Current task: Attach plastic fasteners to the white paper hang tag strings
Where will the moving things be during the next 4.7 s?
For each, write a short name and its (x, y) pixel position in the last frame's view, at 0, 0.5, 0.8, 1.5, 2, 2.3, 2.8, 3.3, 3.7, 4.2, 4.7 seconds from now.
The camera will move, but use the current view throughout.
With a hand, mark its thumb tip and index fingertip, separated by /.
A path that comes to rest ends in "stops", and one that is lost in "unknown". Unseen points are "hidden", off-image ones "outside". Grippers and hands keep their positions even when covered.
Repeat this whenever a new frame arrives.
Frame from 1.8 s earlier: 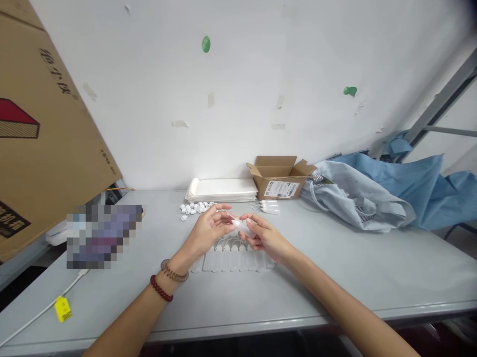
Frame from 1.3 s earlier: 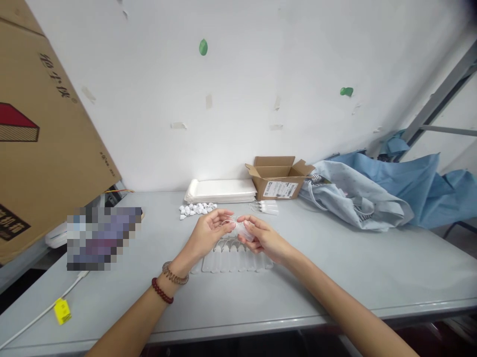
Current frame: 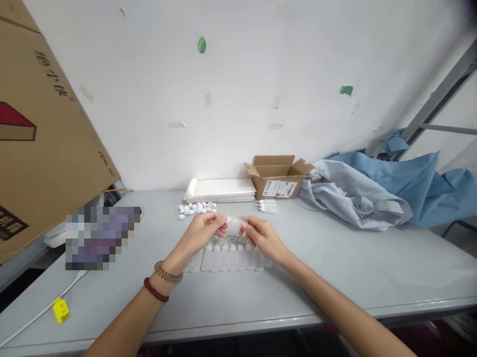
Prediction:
white hang tag with string: (235, 226) (237, 228) (237, 227) (238, 228) (241, 228) (241, 229) (242, 228) (261, 212) (269, 215) (271, 211) (271, 210)
small white plastic fastener: (227, 220) (227, 222) (228, 222) (231, 225) (233, 226) (232, 227) (233, 228) (252, 219) (262, 215) (264, 210) (264, 210)
left hand: (229, 217)/(229, 224) (232, 225)/(233, 224) (232, 222)/(233, 225) (234, 227)/(236, 227) (235, 223)/(232, 238) (235, 227)/(229, 242) (235, 231)/(236, 235) (182, 219)/(185, 215) (184, 221)/(187, 219) stops
right hand: (241, 224)/(235, 228) (244, 221)/(244, 234) (245, 218)/(240, 224) (244, 219)/(249, 233) (247, 217)/(244, 226) (245, 218)/(248, 231) (246, 217)/(253, 230) (268, 210)/(268, 211) (277, 218)/(273, 214) (278, 216)/(275, 211) (275, 215)/(273, 207)

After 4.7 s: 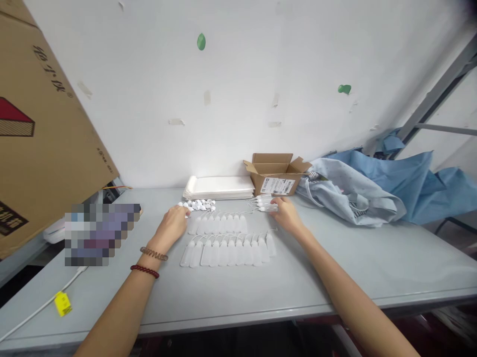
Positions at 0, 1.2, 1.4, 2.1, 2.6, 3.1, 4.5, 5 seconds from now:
white hang tag with string: (271, 245) (267, 226) (254, 211) (239, 223) stops
small white plastic fastener: (188, 211) (224, 216) (228, 217) (230, 218) (228, 217) (228, 220) (228, 220) (230, 223)
left hand: (183, 218)/(190, 215) (228, 219)/(225, 219) (231, 219)/(229, 217) (231, 219)/(231, 217) (231, 220)/(229, 215) (229, 223)/(232, 218) (230, 219)/(227, 236) (233, 224)/(238, 225)
right hand: (273, 212)/(271, 205) (263, 221)/(273, 232) (251, 214)/(256, 217) (237, 229)/(239, 223) (237, 227)/(237, 222) (237, 228)/(235, 223) (238, 227)/(233, 225) (240, 221)/(234, 229)

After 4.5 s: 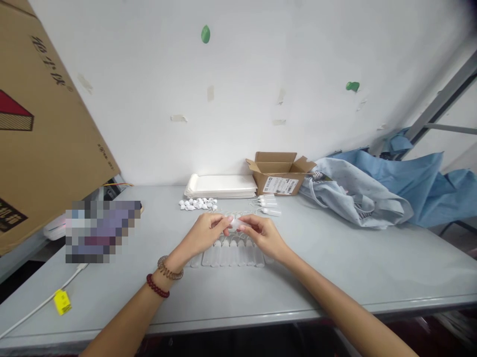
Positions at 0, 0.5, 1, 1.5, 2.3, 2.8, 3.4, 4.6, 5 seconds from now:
white hang tag with string: (237, 224) (239, 225) (238, 226) (240, 226) (240, 225) (242, 224) (275, 197) (271, 198) (271, 198)
small white plastic fastener: (230, 219) (232, 223) (232, 225) (232, 224) (234, 224) (235, 223) (267, 194) hidden hidden
left hand: (232, 218)/(229, 236) (235, 224)/(241, 225) (235, 221)/(229, 239) (237, 227)/(237, 229) (236, 221)/(229, 240) (235, 222)/(235, 230) (213, 209)/(221, 208) (222, 207)/(225, 197) (217, 199)/(216, 195)
right hand: (240, 227)/(235, 224) (243, 221)/(236, 228) (242, 223)/(236, 227) (243, 221)/(244, 235) (246, 217)/(249, 232) (246, 213)/(252, 228) (275, 198)/(277, 195) (264, 248)/(281, 256) (269, 250)/(282, 256)

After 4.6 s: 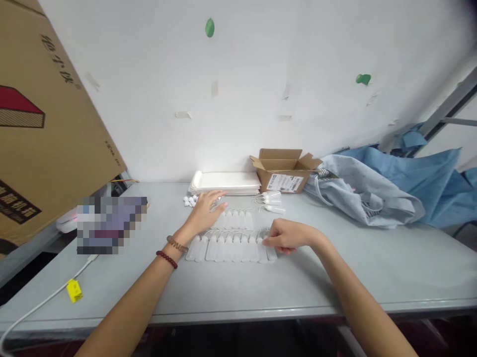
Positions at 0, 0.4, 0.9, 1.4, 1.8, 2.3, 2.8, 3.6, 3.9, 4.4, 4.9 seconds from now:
white hang tag with string: (271, 252) (275, 248) (253, 211) (242, 217) (241, 220) (245, 220) stops
small white plastic fastener: hidden (218, 194) (231, 210) (233, 212) (233, 216) (237, 218) stops
left hand: (227, 203)/(229, 193) (221, 195)/(221, 191) (232, 209)/(232, 208) (235, 215)/(237, 209) (237, 218)/(240, 219) (239, 222)/(239, 219) (240, 218)/(240, 229) (240, 216)/(237, 230) (240, 219)/(241, 222) (239, 216)/(237, 229) (240, 219)/(240, 221)
right hand: (268, 244)/(286, 253) (273, 247)/(286, 253) (255, 217)/(259, 225) (244, 222)/(245, 233) (246, 218)/(244, 218) (250, 212)/(250, 218) (251, 210)/(250, 217) (247, 219)/(247, 219) (249, 216)/(253, 228) (250, 214)/(253, 226) (252, 211)/(250, 227)

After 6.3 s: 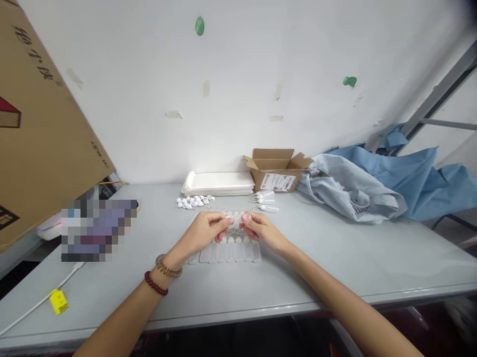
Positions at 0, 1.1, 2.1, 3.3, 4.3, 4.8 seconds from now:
white hang tag with string: (236, 220) (236, 220) (240, 222) (269, 199) (272, 204) (270, 206)
small white plastic fastener: (230, 219) (231, 219) (231, 220) (260, 197) (264, 202) hidden
left hand: (234, 220)/(230, 232) (234, 219)/(231, 234) (235, 218)/(230, 234) (188, 206)/(194, 206) (186, 212)/(192, 207) (198, 208)/(200, 201)
right hand: (242, 215)/(243, 228) (243, 213)/(248, 230) (241, 219)/(240, 226) (272, 198)/(268, 197) (272, 208)/(270, 202) (255, 210)/(252, 210)

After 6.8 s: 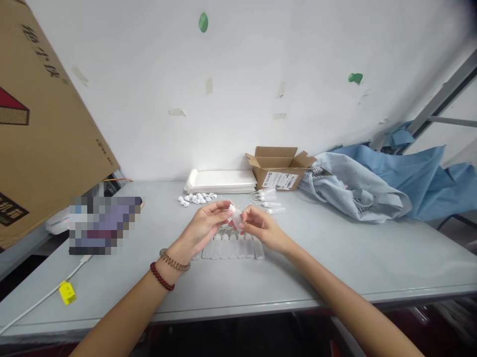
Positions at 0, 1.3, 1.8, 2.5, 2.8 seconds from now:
left hand: (233, 212)/(234, 206) (231, 213)/(232, 200) (234, 212)/(235, 211) (235, 218)/(238, 218) (236, 216)/(238, 216)
right hand: (240, 226)/(247, 224) (246, 222)/(249, 218) (236, 226)/(238, 217) (246, 212)/(243, 218) (246, 210)/(247, 221)

